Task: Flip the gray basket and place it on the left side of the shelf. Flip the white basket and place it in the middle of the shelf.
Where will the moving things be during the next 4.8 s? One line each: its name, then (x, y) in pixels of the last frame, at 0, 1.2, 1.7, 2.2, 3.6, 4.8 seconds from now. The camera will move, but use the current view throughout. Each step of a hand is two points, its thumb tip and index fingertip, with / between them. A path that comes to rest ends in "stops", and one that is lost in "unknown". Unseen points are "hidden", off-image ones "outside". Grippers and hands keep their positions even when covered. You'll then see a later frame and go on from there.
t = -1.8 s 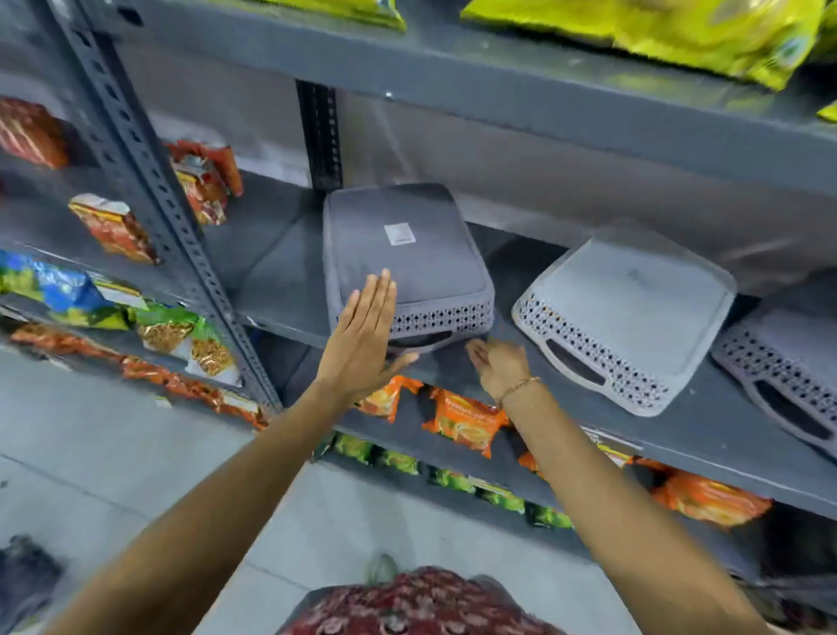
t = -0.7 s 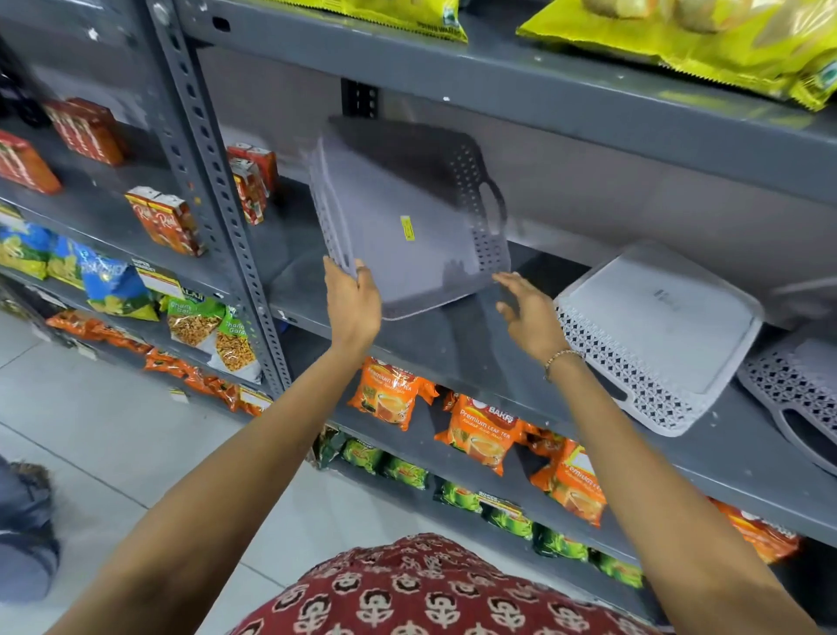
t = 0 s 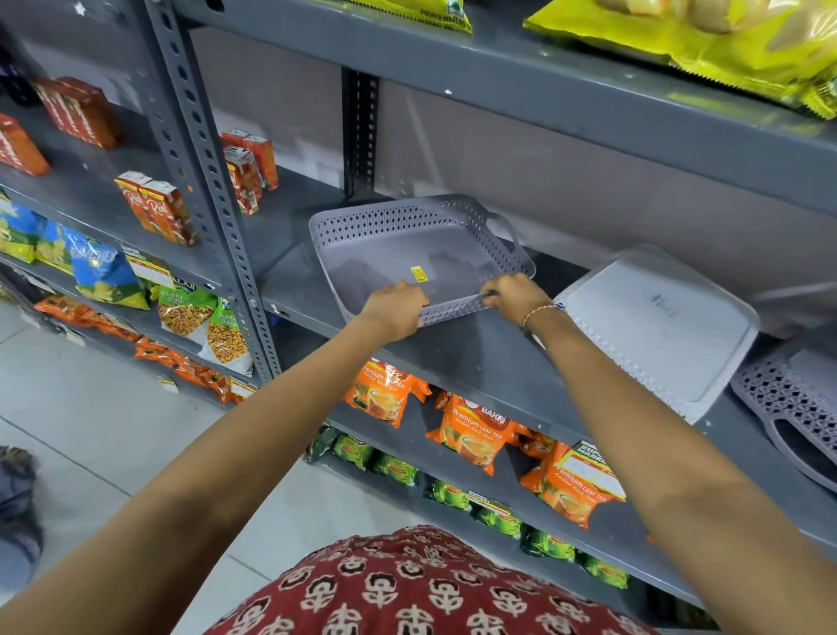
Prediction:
gray plastic basket: (418, 259) (397, 259) stops
white plastic basket: (654, 330) (654, 330) (654, 330) (690, 330) (657, 324) (631, 337)
left hand: (423, 324)/(418, 311) (494, 292)/(501, 262) (596, 411)/(640, 338) (646, 396)/(651, 313) (648, 399)/(645, 383) (723, 384)/(731, 366)
right hand: (486, 303)/(483, 299) (530, 292)/(520, 291) (730, 440)/(711, 438) (765, 399)/(748, 396) (725, 386)/(714, 388) (800, 412)/(781, 406)

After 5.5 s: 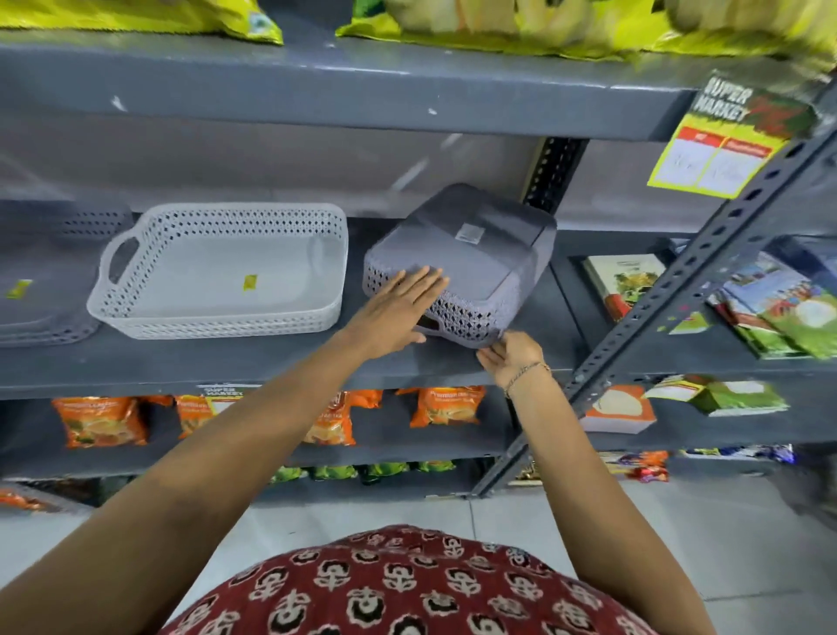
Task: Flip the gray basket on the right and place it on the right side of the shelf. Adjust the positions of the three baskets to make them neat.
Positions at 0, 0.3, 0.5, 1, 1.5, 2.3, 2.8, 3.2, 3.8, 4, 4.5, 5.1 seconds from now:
white plastic basket: (225, 270) (225, 270) (225, 270) (225, 270) (225, 270) (225, 270) (235, 283) (242, 281) (241, 280) stops
gray plastic basket: (462, 262) (503, 228) (476, 235) (470, 262) (471, 259) (469, 269) (473, 283) (479, 280) (479, 273) (480, 273) (494, 277) (494, 277)
left hand: (426, 337)/(442, 270) (463, 314)/(441, 227) (461, 282)/(403, 212) (412, 282)/(397, 274) (479, 321)/(491, 308) (331, 333)/(323, 266) (292, 346)/(295, 339) (296, 337)/(306, 329) (292, 337)/(309, 327) (299, 338)/(308, 328) (243, 311)/(245, 291) (18, 345)/(30, 327)
right hand: (501, 334)/(491, 328) (546, 256)/(542, 242) (534, 279)/(523, 254) (536, 313)/(515, 302) (538, 300)/(533, 304) (454, 334)/(451, 313) (451, 346)/(443, 332) (447, 340)/(439, 325) (450, 339)/(440, 320) (450, 342)/(440, 320) (327, 281)/(327, 284) (172, 350)/(176, 331)

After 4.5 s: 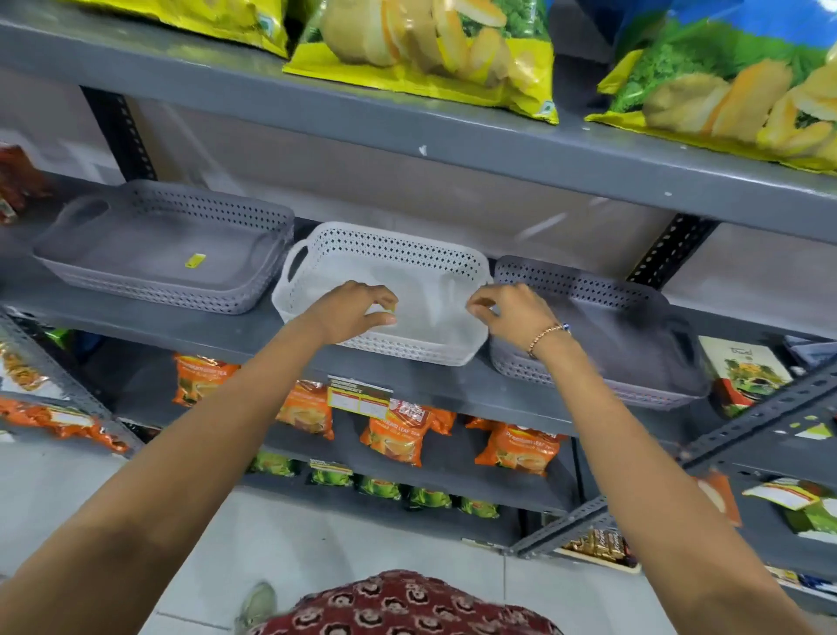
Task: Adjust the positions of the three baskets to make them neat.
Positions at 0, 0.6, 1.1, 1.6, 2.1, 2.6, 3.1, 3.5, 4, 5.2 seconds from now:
gray plastic basket: (167, 246) (216, 251) (233, 263) (231, 262) (224, 261) (213, 260) (205, 258) (197, 257) (179, 254) (179, 254)
left hand: (393, 319)/(393, 301) (203, 307)/(210, 294) (209, 311)/(224, 308) (195, 306)/(229, 306) (208, 313)/(220, 311) (199, 311)/(228, 302) (195, 310)/(230, 302) (208, 316)/(232, 302) (296, 317)/(310, 271) (447, 356)/(446, 335)
right hand: (476, 308)/(471, 310) (318, 339)/(320, 324) (317, 337)/(319, 328) (313, 336)/(318, 325) (312, 336)/(317, 325) (310, 336)/(317, 326) (311, 336)/(318, 323) (310, 339)/(317, 326) (366, 310)/(366, 308) (551, 381)/(544, 358)

